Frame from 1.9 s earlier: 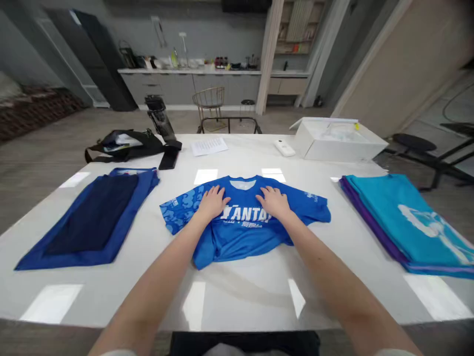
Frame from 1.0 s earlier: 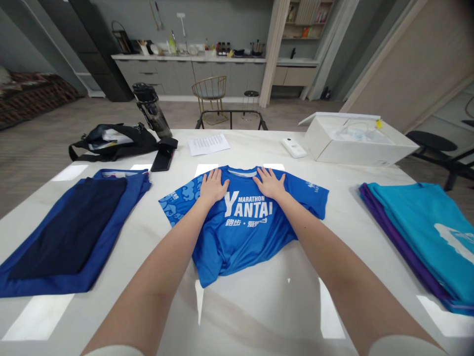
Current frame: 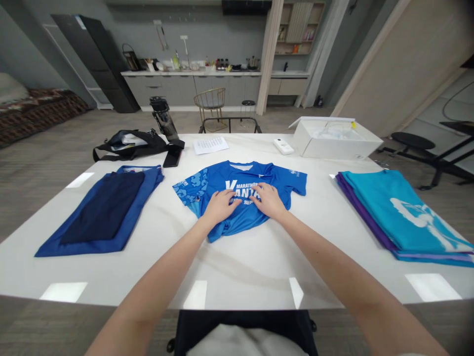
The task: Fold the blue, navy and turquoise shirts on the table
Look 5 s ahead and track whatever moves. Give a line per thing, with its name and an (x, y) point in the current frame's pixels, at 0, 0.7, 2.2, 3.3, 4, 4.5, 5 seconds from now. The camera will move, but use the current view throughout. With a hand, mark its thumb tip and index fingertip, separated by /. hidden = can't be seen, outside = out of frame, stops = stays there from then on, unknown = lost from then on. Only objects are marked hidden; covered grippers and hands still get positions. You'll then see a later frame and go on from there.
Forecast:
blue Yantai Marathon T-shirt: (243, 196) (244, 194) (249, 219) (248, 227) (251, 243) (248, 232) (246, 232)
left hand: (240, 200)/(238, 195) (230, 205)/(231, 206) (229, 238)/(232, 228) (198, 252)/(210, 244) (221, 271)/(222, 268) (226, 226)/(223, 214) (220, 181)/(217, 176)
right hand: (252, 196)/(252, 189) (242, 219)/(243, 210) (296, 244)/(288, 240) (317, 250)/(312, 250) (312, 249)/(301, 249) (274, 216)/(274, 214) (272, 176)/(270, 172)

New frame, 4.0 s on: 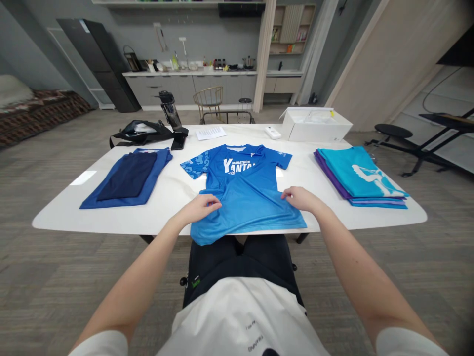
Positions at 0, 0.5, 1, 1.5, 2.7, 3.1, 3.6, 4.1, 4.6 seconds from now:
left hand: (221, 205)/(222, 207) (224, 185)/(222, 179) (219, 158)/(217, 155) (226, 149)/(221, 149) (219, 142)/(216, 138) (209, 146)/(204, 146) (210, 148)/(203, 145) (226, 142)/(221, 140) (229, 150)/(227, 147)
right hand: (289, 199)/(282, 200) (261, 179)/(262, 179) (261, 153)/(260, 151) (248, 146)/(249, 149) (256, 133)/(259, 138) (266, 143)/(272, 144) (265, 148)/(272, 143) (243, 141)/(248, 138) (249, 145)/(251, 142)

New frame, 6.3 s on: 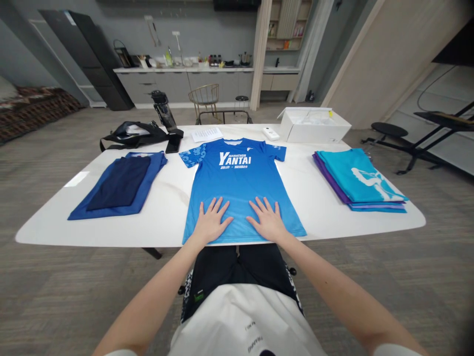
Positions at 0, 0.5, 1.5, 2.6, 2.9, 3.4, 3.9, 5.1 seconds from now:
left hand: (232, 218)/(230, 202) (221, 226)/(219, 210) (206, 156)/(200, 152) (208, 150)/(200, 148) (208, 151)/(200, 148) (224, 147)/(223, 145) (227, 144)/(223, 141) (240, 144)/(240, 143)
right hand: (247, 217)/(249, 202) (276, 223)/(278, 208) (273, 152)/(277, 152) (270, 147)/(283, 147) (271, 146)/(281, 146) (244, 145)/(247, 143) (240, 142)/(246, 138) (282, 148)/(285, 147)

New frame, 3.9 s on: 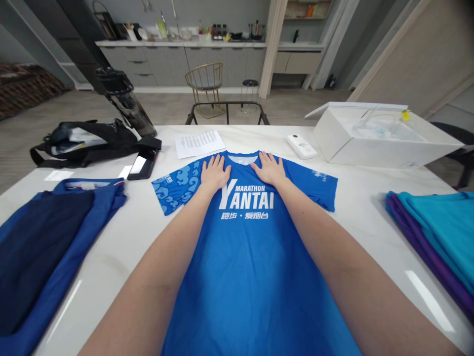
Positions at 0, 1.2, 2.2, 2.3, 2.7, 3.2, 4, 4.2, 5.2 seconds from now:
blue Yantai Marathon T-shirt: (248, 250) (253, 262) (258, 248) (261, 254) (245, 274) (238, 264) (234, 251) (233, 250) (237, 263)
left hand: (229, 165)/(223, 157) (252, 170)/(252, 166) (268, 145)/(271, 146) (265, 141)/(268, 141) (234, 165)/(231, 171) (229, 201)/(220, 202) (228, 166)/(225, 168) (228, 170)/(224, 169) (233, 189)/(234, 181)
right hand: (251, 163)/(260, 153) (325, 179)/(327, 175) (320, 170)/(325, 177) (306, 170)/(313, 176) (243, 181)/(239, 182) (248, 165)/(242, 156) (272, 151)/(271, 152) (271, 154)/(272, 153) (260, 192)/(259, 188)

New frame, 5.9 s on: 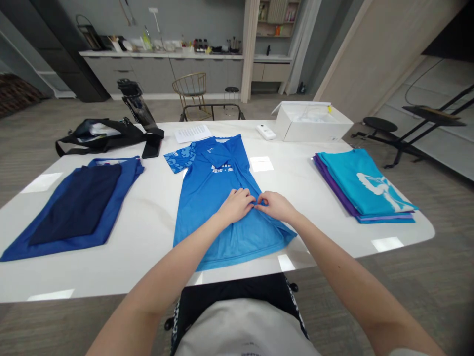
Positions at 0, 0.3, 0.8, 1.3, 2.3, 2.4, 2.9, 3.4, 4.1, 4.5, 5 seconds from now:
blue Yantai Marathon T-shirt: (221, 198) (220, 199) (224, 206) (222, 209) (220, 209) (220, 210) (220, 201) (222, 204) (224, 199) stops
left hand: (253, 205)/(255, 202) (259, 216)/(261, 213) (269, 234)/(272, 227) (271, 239)/(273, 237) (246, 262)/(249, 260) (247, 263)/(249, 260) (246, 240)/(245, 237) (225, 183)/(228, 183) (210, 150)/(205, 150) (210, 145)/(208, 144) (184, 149)/(182, 149)
right hand: (255, 206)/(258, 204) (265, 218)/(264, 214) (289, 236)/(289, 236) (278, 245)/(279, 238) (275, 262)/(272, 260) (273, 261)/(272, 258) (261, 227)/(259, 224) (247, 179)/(246, 178) (239, 137)/(239, 134) (242, 133)/(241, 135) (217, 137)/(216, 137)

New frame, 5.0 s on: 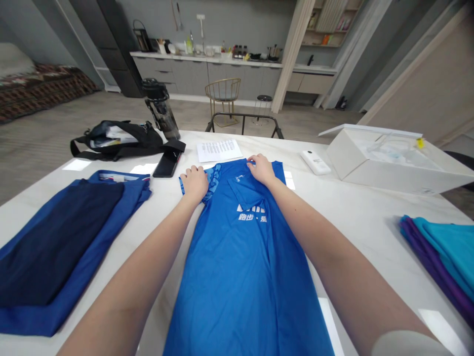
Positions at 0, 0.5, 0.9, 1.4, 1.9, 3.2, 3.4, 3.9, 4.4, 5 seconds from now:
blue Yantai Marathon T-shirt: (244, 253) (243, 250) (241, 253) (247, 255) (246, 254) (266, 247) (265, 248) (266, 266) (271, 290) (271, 301)
left hand: (205, 175)/(203, 172) (184, 176)/(183, 177) (225, 154)/(222, 160) (230, 168)/(236, 165) (227, 167)/(230, 166) (243, 159)/(240, 158) (249, 165)/(247, 160) (258, 196)/(260, 189) (261, 275)/(260, 267) (253, 334)/(250, 311)
right hand: (249, 164)/(247, 162) (239, 160)/(237, 162) (246, 157)/(245, 156) (260, 182)/(266, 185) (260, 189)/(265, 192) (282, 168)/(285, 165) (278, 175)/(288, 172) (288, 196)/(291, 188) (267, 253)/(261, 249) (256, 314)/(243, 294)

